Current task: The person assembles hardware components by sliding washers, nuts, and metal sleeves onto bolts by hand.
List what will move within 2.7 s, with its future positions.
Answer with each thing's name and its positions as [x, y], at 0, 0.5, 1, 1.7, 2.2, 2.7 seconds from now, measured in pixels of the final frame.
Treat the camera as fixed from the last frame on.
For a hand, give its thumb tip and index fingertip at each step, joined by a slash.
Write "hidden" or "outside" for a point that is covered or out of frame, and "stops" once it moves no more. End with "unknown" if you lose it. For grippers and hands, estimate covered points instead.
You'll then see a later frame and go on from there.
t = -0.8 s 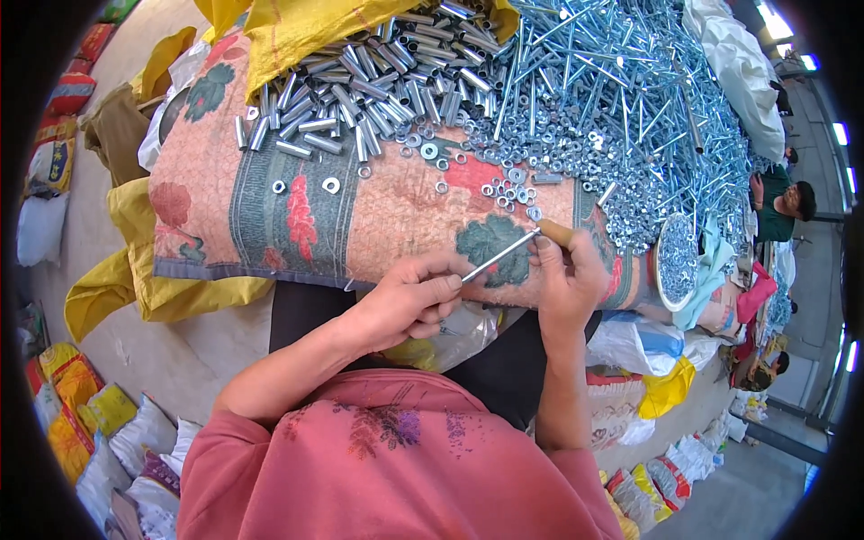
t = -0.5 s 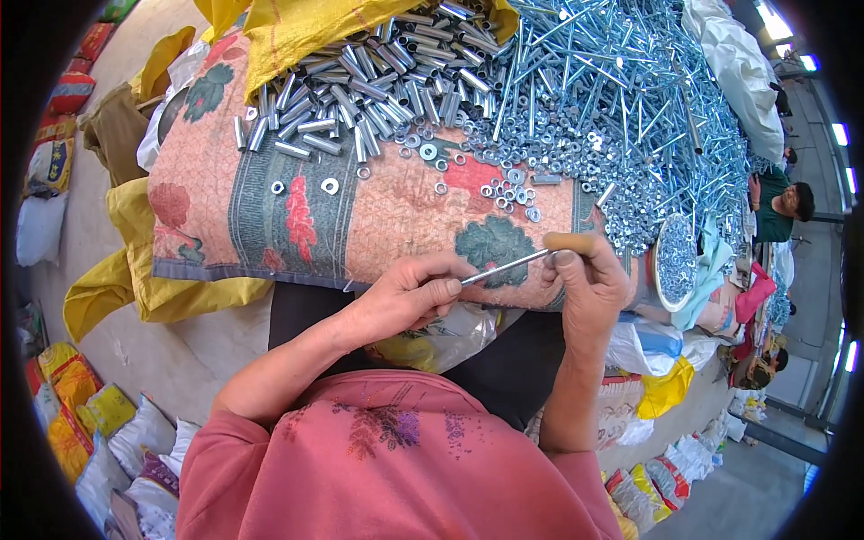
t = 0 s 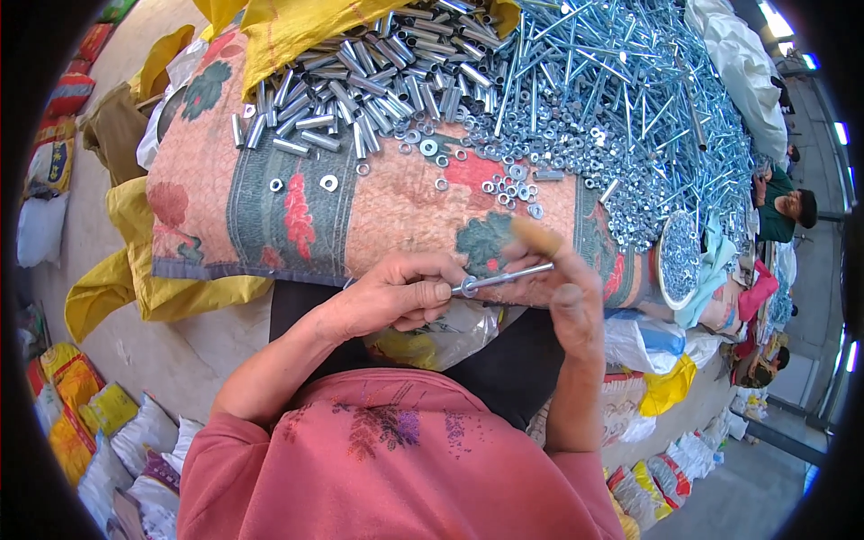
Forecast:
long silver bolt: [502, 278] [495, 249] [505, 274] [524, 266] [524, 270] [515, 293]
silver washer: [468, 286] [466, 264] [477, 286] [478, 287] [476, 288] [470, 311]
small silver nut: hidden hidden [551, 251] [490, 281] [484, 286] [477, 307]
left hand: [447, 289]/[463, 290] [450, 275]/[466, 272] [457, 286]/[470, 288] [466, 279]/[459, 286] [468, 284]/[462, 295] [458, 318]/[457, 302]
right hand: [554, 255]/[526, 238] [597, 186]/[597, 185] [549, 259]/[559, 248] [514, 267]/[507, 251] [523, 264]/[504, 234] [476, 307]/[480, 302]

